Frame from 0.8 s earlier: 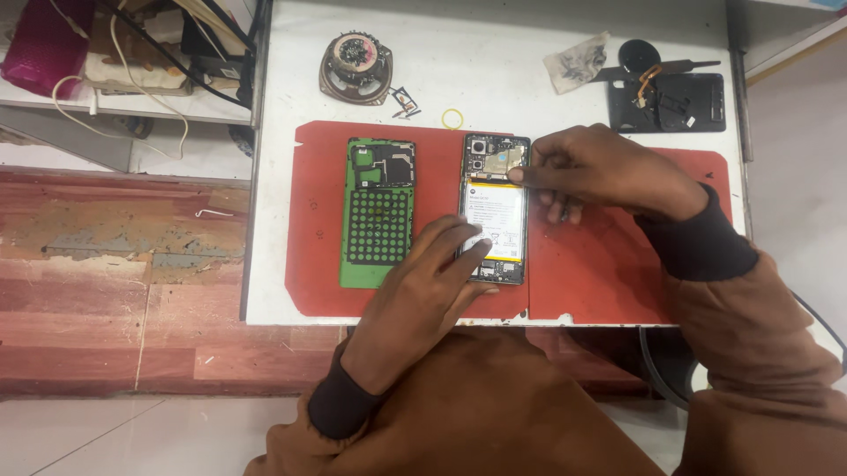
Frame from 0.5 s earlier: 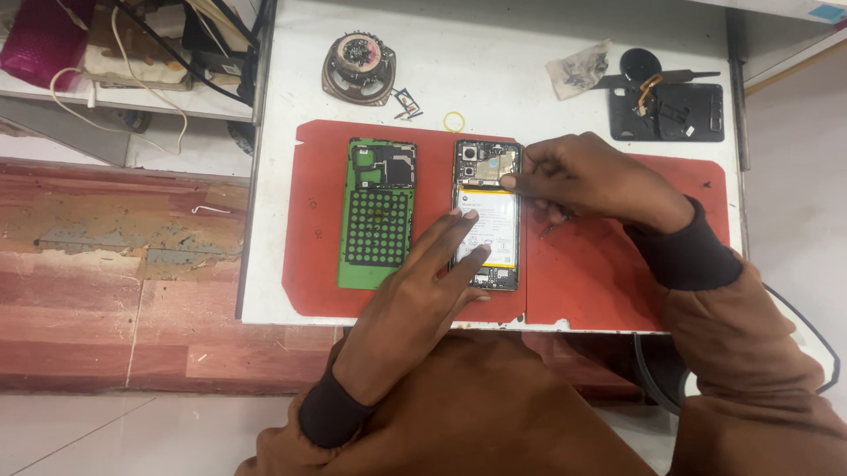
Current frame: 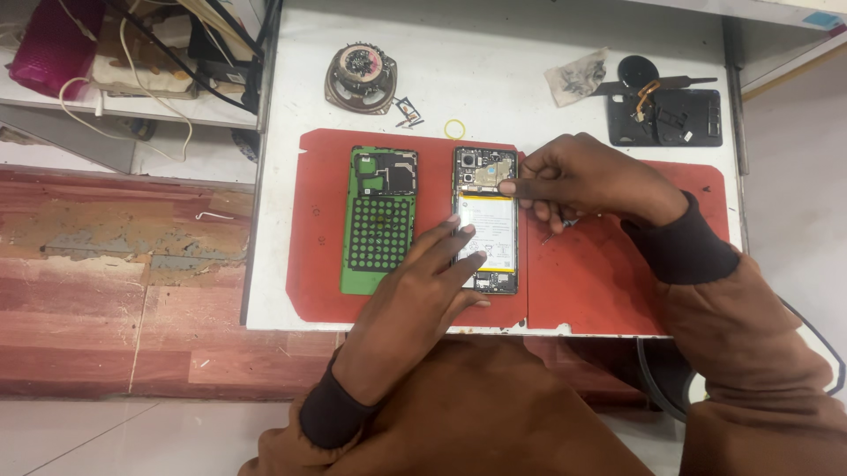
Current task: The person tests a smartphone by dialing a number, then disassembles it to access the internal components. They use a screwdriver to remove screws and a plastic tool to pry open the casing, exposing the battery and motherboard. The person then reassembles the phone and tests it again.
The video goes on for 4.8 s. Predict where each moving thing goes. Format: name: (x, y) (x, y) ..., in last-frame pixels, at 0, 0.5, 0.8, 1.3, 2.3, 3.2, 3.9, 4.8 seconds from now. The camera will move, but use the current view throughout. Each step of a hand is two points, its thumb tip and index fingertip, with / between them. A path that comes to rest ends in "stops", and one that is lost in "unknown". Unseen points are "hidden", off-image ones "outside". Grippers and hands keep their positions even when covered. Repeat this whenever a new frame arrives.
left hand: (484, 303)/(478, 261) (484, 302)/(479, 259) (448, 286)/(477, 251) (377, 322)/(380, 325) (341, 199)/(329, 180) (430, 240)/(425, 224) (510, 260)/(506, 225) (507, 263)/(504, 220)
right hand: (506, 190)/(535, 213) (513, 190)/(531, 213) (508, 188)/(524, 210) (503, 191)/(523, 211) (506, 190)/(522, 210) (511, 190)/(522, 211) (492, 4)/(501, 4) outside

